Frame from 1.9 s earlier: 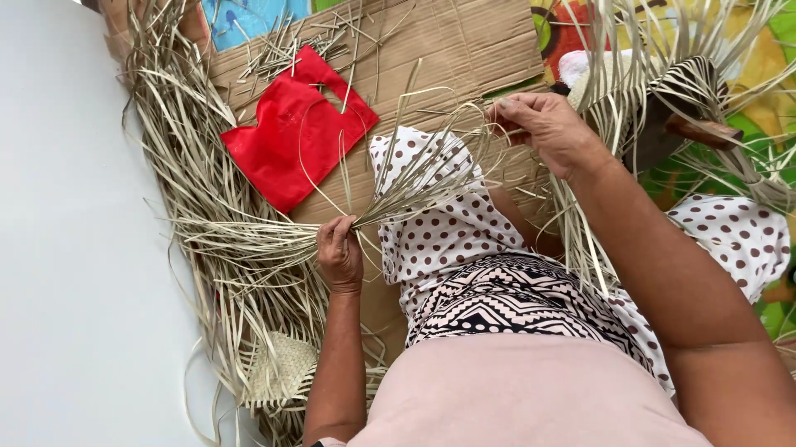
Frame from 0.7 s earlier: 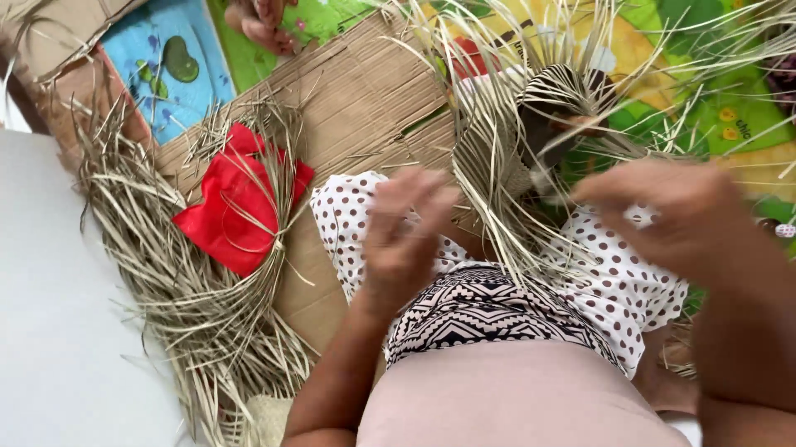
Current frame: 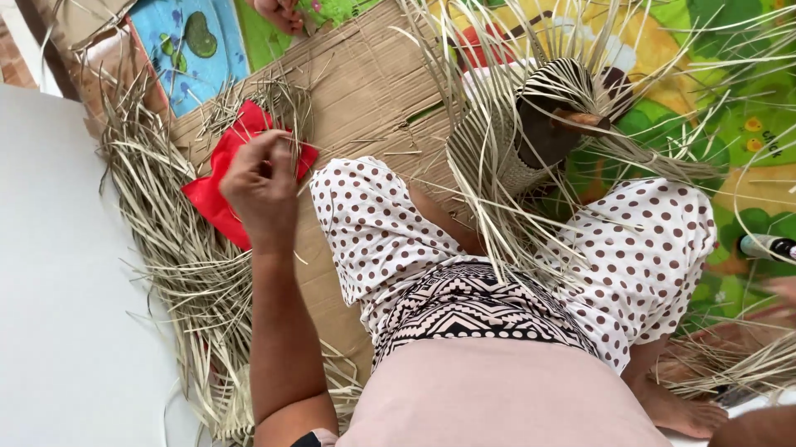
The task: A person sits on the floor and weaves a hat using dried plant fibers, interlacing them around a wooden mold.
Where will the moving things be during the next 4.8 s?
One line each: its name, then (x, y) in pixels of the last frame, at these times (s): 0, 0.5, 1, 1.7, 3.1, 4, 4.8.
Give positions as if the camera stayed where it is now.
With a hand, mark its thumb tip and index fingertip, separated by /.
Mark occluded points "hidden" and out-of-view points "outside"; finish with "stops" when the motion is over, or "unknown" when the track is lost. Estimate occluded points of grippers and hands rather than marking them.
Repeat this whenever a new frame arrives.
single long fiber strand: (539, 176) (527, 170) (494, 200) (514, 132) (458, 124) (488, 118) (472, 121)
left hand: (286, 144)/(293, 134) (483, 170)/(496, 160) (483, 207)/(490, 199) (458, 155)/(458, 149) (467, 141)/(473, 137) (424, 111)/(467, 124) (467, 135)/(463, 131)
right hand: (732, 307)/(724, 288) (584, 174)/(567, 143) (505, 197)/(502, 202) (590, 133)/(588, 136) (481, 150)/(477, 146) (505, 110)/(512, 108) (485, 109)/(493, 111)

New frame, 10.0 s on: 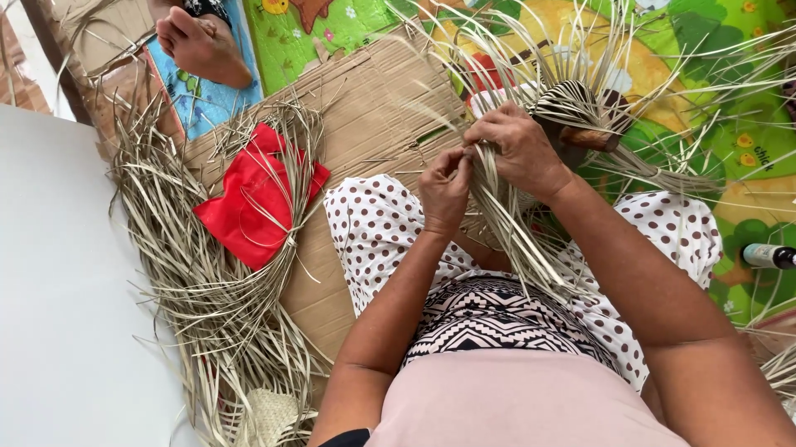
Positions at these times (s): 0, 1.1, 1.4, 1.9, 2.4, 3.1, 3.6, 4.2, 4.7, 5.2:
left hand: (469, 155)/(473, 150) (466, 151)/(468, 147) (470, 153)/(475, 152) (472, 152)/(473, 146) (474, 151)/(476, 156) (476, 146)/(477, 150) (475, 145)/(473, 154) (479, 144)/(480, 147) (477, 141)/(478, 150) (477, 140)/(474, 133)
right hand: (467, 149)/(466, 144) (480, 163)/(471, 162) (481, 165)/(471, 164) (469, 156)/(471, 147) (463, 118)/(461, 125) (488, 159)/(477, 155) (467, 116)/(460, 115) (491, 170)/(479, 166) (475, 106)/(469, 101) (490, 124)/(501, 118)

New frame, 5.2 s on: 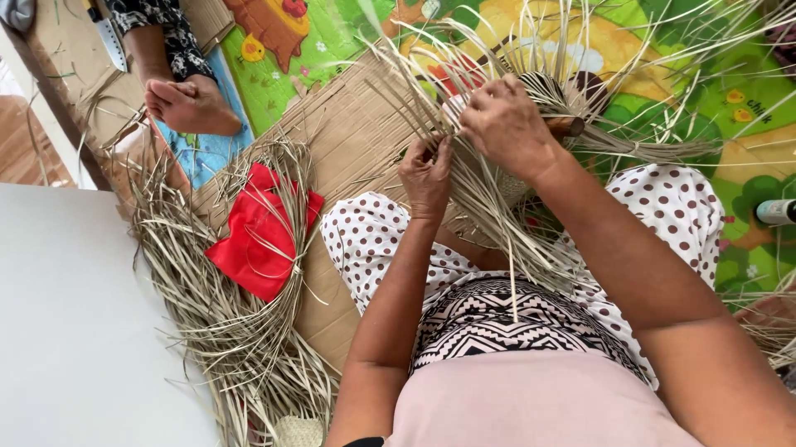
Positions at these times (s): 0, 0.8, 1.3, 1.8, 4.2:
left hand: (451, 140)/(447, 135) (456, 132)/(454, 142) (458, 136)/(459, 145) (451, 133)/(449, 151) (107, 365)/(119, 354)
right hand: (463, 122)/(473, 114) (477, 162)/(475, 150) (588, 280)/(580, 275) (629, 302)/(619, 296) unknown

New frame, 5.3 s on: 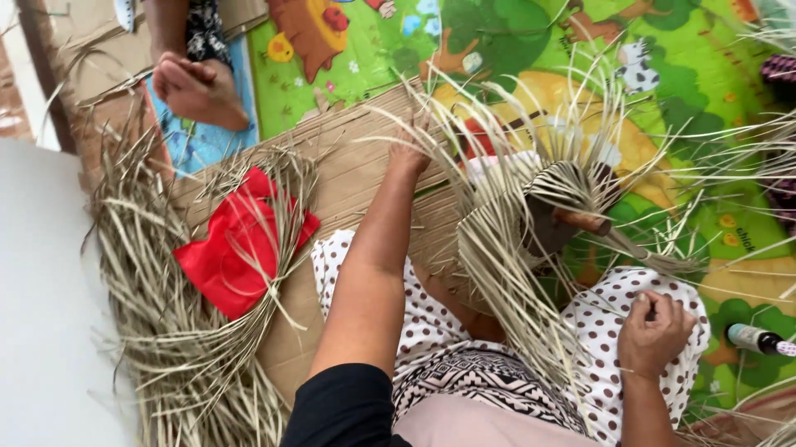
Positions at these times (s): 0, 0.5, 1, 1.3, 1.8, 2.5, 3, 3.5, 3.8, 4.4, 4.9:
partly woven hat on wooden mold: (532, 227) (532, 227) (532, 227) (532, 227) (522, 213) (528, 208) (530, 215) (526, 203) (518, 202) (531, 208) (531, 205)
left hand: (435, 142)/(427, 115) (426, 141)/(424, 122) (253, 311)/(244, 276) (266, 371)/(258, 350) (452, 216)/(430, 203) (475, 234)/(469, 239) (490, 268)/(485, 252) (437, 217)/(437, 201) (413, 190)/(395, 146) (467, 195)/(461, 207) (502, 173)/(493, 170)
right hand: (645, 297)/(641, 296) (644, 298)/(640, 296) (662, 279)/(655, 273) (643, 256)/(633, 250) (546, 191)/(556, 190) (548, 207)/(555, 211) (512, 220)/(516, 202) (495, 265)/(514, 231) (516, 273)/(524, 243) (523, 173)/(523, 166) (505, 111)/(497, 127)

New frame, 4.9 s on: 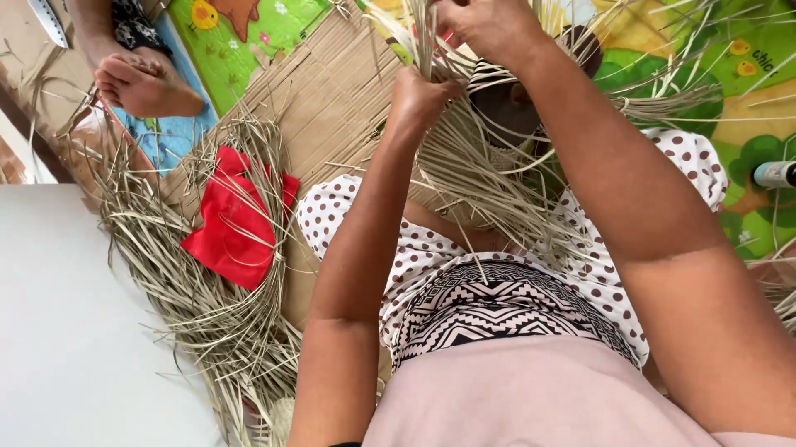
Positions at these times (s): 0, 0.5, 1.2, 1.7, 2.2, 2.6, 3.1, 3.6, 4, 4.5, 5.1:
partly woven hat on wooden mold: (491, 114) (503, 120) (512, 124) (511, 125) (489, 124) (485, 128) (481, 125) (472, 120) (465, 124) (458, 128) (454, 127)
left hand: (466, 86)/(456, 85) (470, 74)/(465, 66) (436, 136)/(428, 126) (425, 153)/(426, 139) (419, 150)/(423, 142) (413, 152)/(417, 145) (412, 147)/(417, 142) (413, 148)/(418, 141) (409, 145)/(415, 140) (403, 144)/(411, 142) (416, 138)/(418, 133)
right hand: (442, 12)/(442, 34) (480, 79)/(477, 69) (394, 207)/(393, 208) (385, 223)/(380, 218) (457, 132)/(445, 127) (501, 142)/(485, 97) (513, 98)/(509, 52) (485, 110)/(490, 32) (468, 114)/(423, 113) (405, 139)/(405, 132) (401, 124)/(400, 123)

